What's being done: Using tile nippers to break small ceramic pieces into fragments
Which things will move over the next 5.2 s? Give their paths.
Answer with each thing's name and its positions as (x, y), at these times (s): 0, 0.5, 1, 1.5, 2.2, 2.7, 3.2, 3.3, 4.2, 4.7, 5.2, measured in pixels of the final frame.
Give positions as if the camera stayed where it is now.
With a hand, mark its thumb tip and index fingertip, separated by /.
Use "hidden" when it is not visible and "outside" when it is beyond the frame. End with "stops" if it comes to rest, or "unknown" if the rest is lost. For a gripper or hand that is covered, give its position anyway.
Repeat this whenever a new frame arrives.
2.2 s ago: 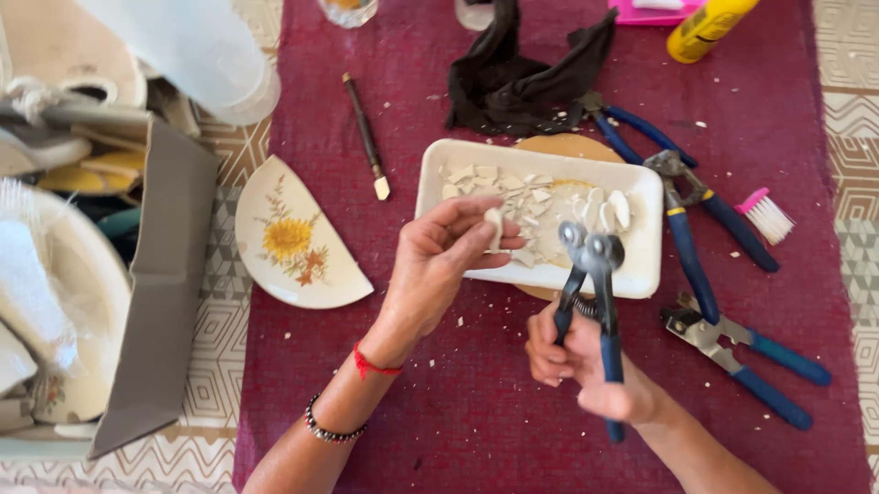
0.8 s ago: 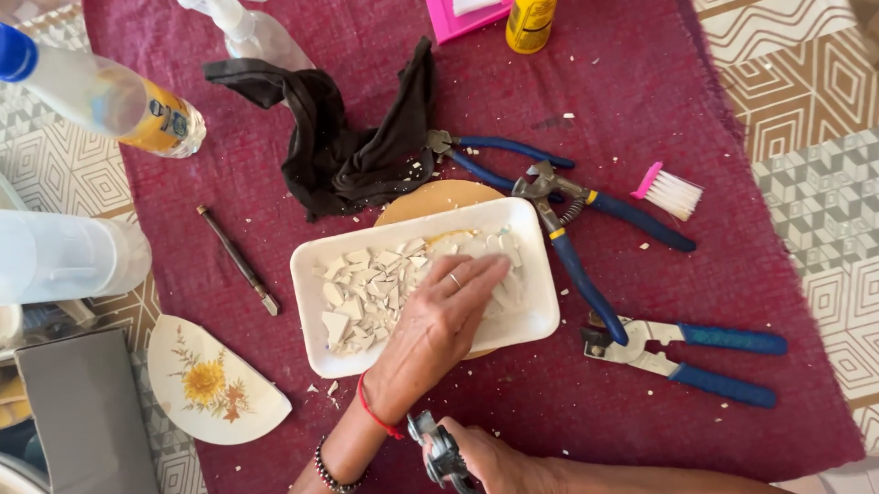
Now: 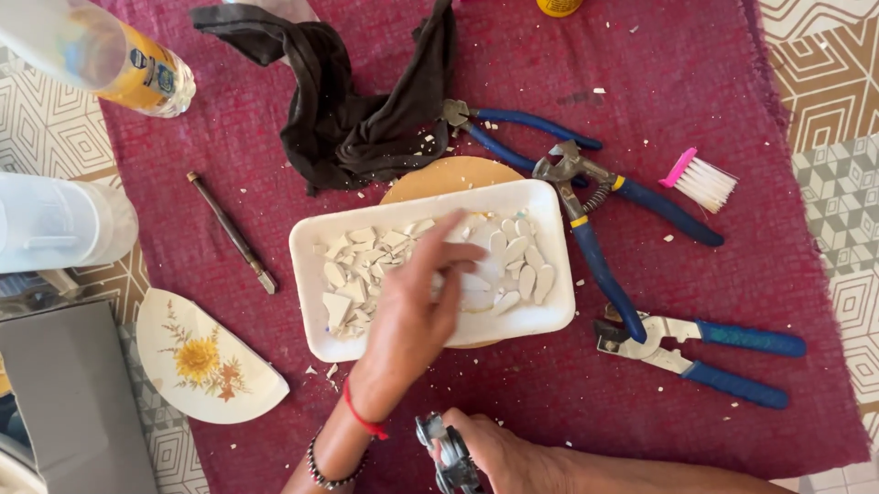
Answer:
wheeled tile nippers with blue handles: (456, 467) (461, 477) (462, 482) (523, 438) (493, 399) (465, 393) (435, 409) (431, 413) (426, 414) (440, 403) (436, 412)
white petal-shaped ceramic shard: hidden hidden (498, 284) (457, 315) (406, 342) (385, 355) (373, 357) (378, 357) (378, 350) (386, 346) (383, 357)
left hand: (456, 268)/(461, 213) (477, 273)/(478, 267) (493, 303)/(486, 240) (456, 313)/(453, 314) (411, 372)/(401, 297) (382, 367)/(387, 312) (368, 364)/(380, 333) (373, 362)/(385, 335) (378, 353)/(384, 333) (383, 351)/(391, 328) (383, 361)/(388, 337)
right hand: (433, 490)/(446, 457) outside/(450, 462) outside/(448, 472) outside/(470, 484) (479, 493)/(460, 453) (460, 490)/(442, 445) outside/(421, 462) outside/(426, 473) outside/(428, 481) outside/(449, 464) outside/(445, 478)

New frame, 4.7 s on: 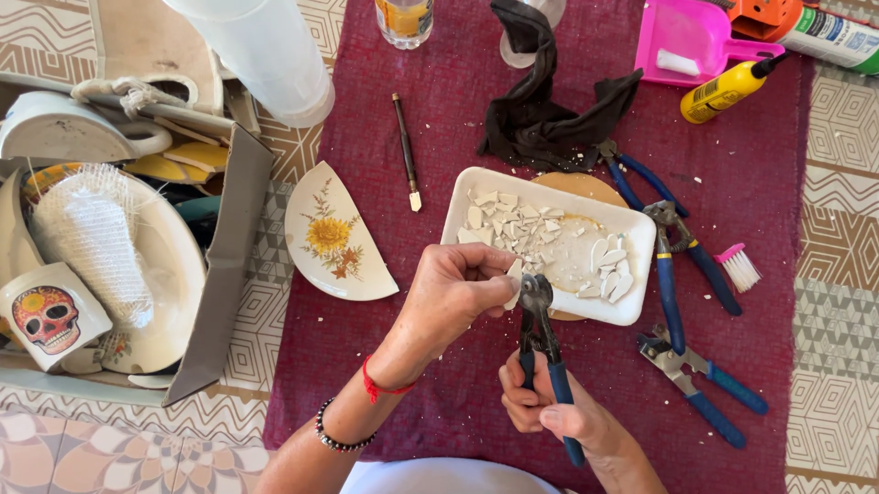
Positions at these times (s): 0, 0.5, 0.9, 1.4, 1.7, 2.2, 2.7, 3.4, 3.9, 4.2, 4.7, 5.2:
right hand: (540, 412)/(523, 389) (545, 416)/(523, 395) (536, 414)/(525, 394) (551, 417)/(521, 395) (543, 415)/(523, 394) (528, 410)/(516, 394) (536, 414)/(515, 391) (532, 409)/(519, 391) (536, 415)/(507, 390) (538, 417)/(506, 386) (531, 412)/(511, 389) (516, 408)/(513, 390)

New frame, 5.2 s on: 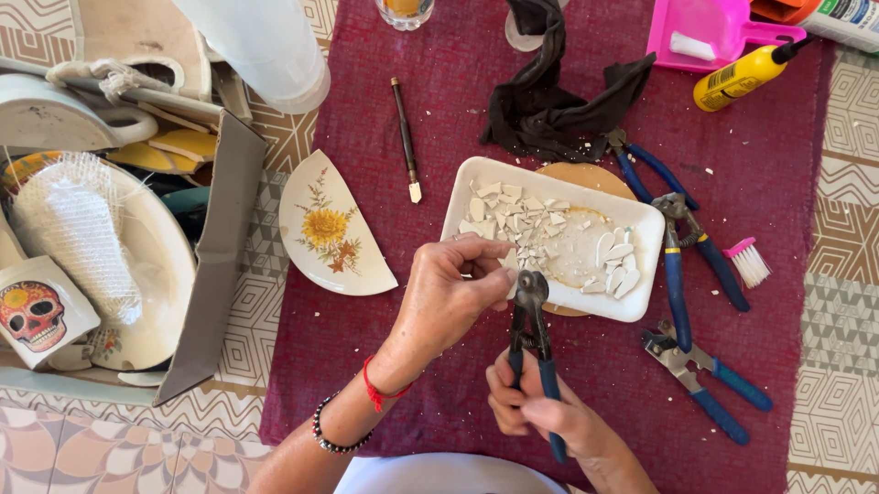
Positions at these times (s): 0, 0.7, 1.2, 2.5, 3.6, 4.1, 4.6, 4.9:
right hand: (518, 408)/(515, 389) (524, 408)/(510, 385) (538, 416)/(510, 385) (543, 418)/(511, 392) (530, 416)/(512, 392) (520, 404)/(522, 393) (549, 423)/(517, 398) (535, 419)/(518, 396)

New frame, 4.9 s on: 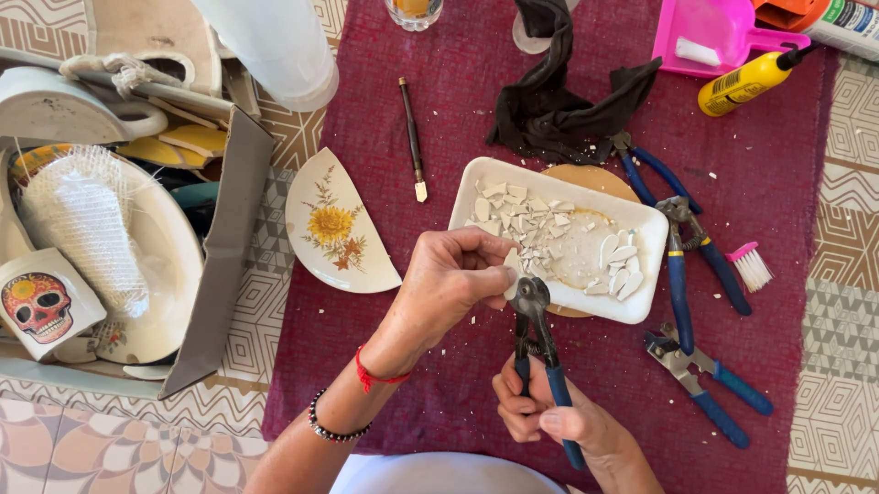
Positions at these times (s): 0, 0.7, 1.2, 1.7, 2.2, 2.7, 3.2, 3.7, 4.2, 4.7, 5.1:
white petal-shaped ceramic shard: (512, 272) (515, 278) (516, 275) (518, 281) (517, 279) (517, 279) (516, 280) (519, 285) stops
left hand: (516, 273)/(517, 254) (516, 281)/(521, 264) (515, 279)/(522, 262) (519, 284)/(525, 240) (519, 282)/(516, 261) (520, 283)/(517, 262) (515, 284)/(515, 262) (519, 288)/(518, 265) stops
right hand: (540, 418)/(522, 395) (554, 426)/(519, 399) (526, 407)/(528, 398) (560, 427)/(517, 396) (553, 427)/(516, 395) (544, 424)/(518, 396) (531, 414)/(520, 397) (552, 430)/(519, 398) (541, 420)/(519, 395) (526, 405)/(525, 397) (553, 427)/(520, 393)

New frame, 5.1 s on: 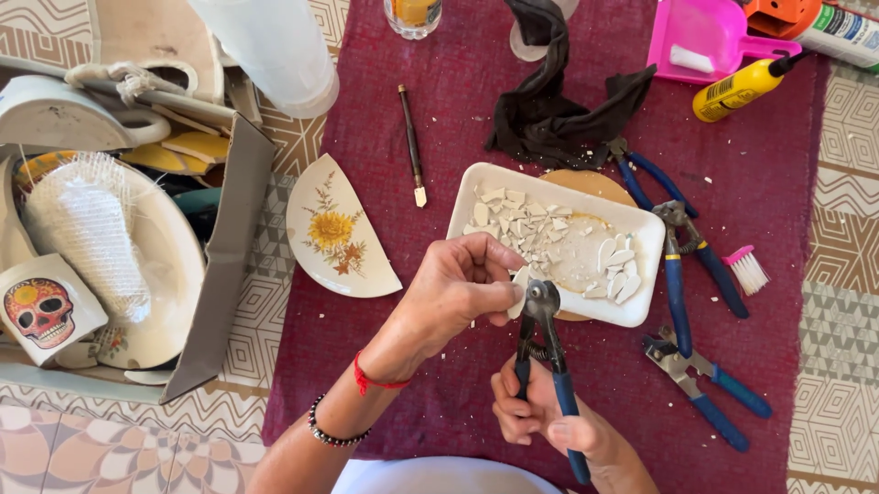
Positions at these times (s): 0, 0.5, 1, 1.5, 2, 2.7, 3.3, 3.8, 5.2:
wheeled tile nippers with blue handles: (541, 344) (540, 344) (543, 346) (541, 344) (540, 345) (543, 346) (537, 344) (535, 339) (551, 325)
white petal-shaped ceramic shard: (519, 291) (519, 292) (520, 295) (519, 293) (518, 295) (519, 279) (515, 281) (516, 278) (510, 258)
left hand: (521, 293)/(517, 271) (519, 294)/(518, 272) (522, 297)/(517, 273) (519, 296)/(515, 273) (519, 296)/(515, 275) (520, 282)/(525, 255) (514, 284)/(518, 259) (517, 279)/(518, 257) (515, 271)/(498, 235)
right hand: (552, 429)/(519, 396) (540, 423)/(520, 397) (546, 423)/(522, 401) (551, 428)/(520, 397) (535, 422)/(527, 400) (557, 429)/(520, 397) (552, 427)/(516, 399) (534, 411)/(524, 398) (548, 400)/(525, 379)

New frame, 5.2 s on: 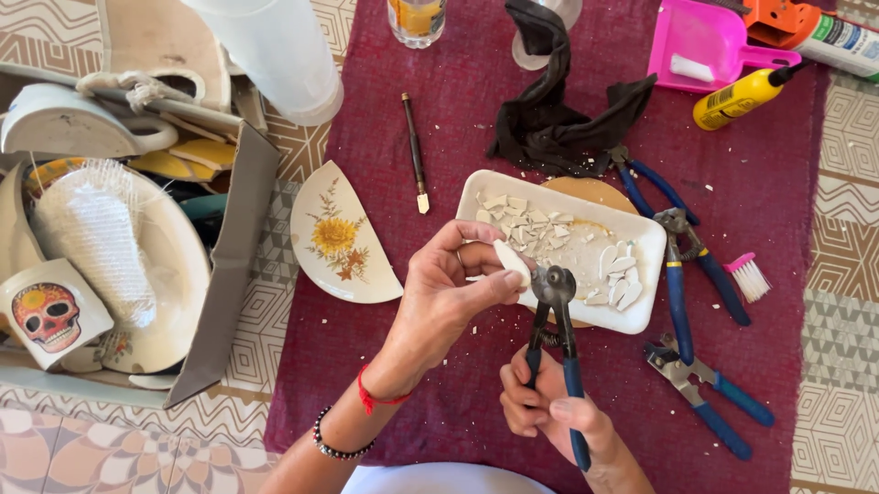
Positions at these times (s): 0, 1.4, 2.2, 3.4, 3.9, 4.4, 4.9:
wheeled tile nippers with blue handles: (552, 331) (589, 365) (623, 354) (667, 357) (713, 309) (704, 312) (692, 310)
white petal-shaped ceramic shard: (512, 265) (520, 213) hidden (649, 229) stops
left hand: (517, 277)/(500, 242) (514, 213)/(511, 212) (558, 223)/(557, 219) (461, 223)/(468, 214) (549, 293)/(542, 255) (531, 295)/(523, 259) (486, 253)/(471, 249)
right hand: (549, 406)/(527, 385) (560, 431)/(546, 389) (575, 398)/(564, 363) (612, 396)/(603, 375) (640, 341)/(640, 320) (633, 346)/(634, 316) (623, 347)/(624, 317)

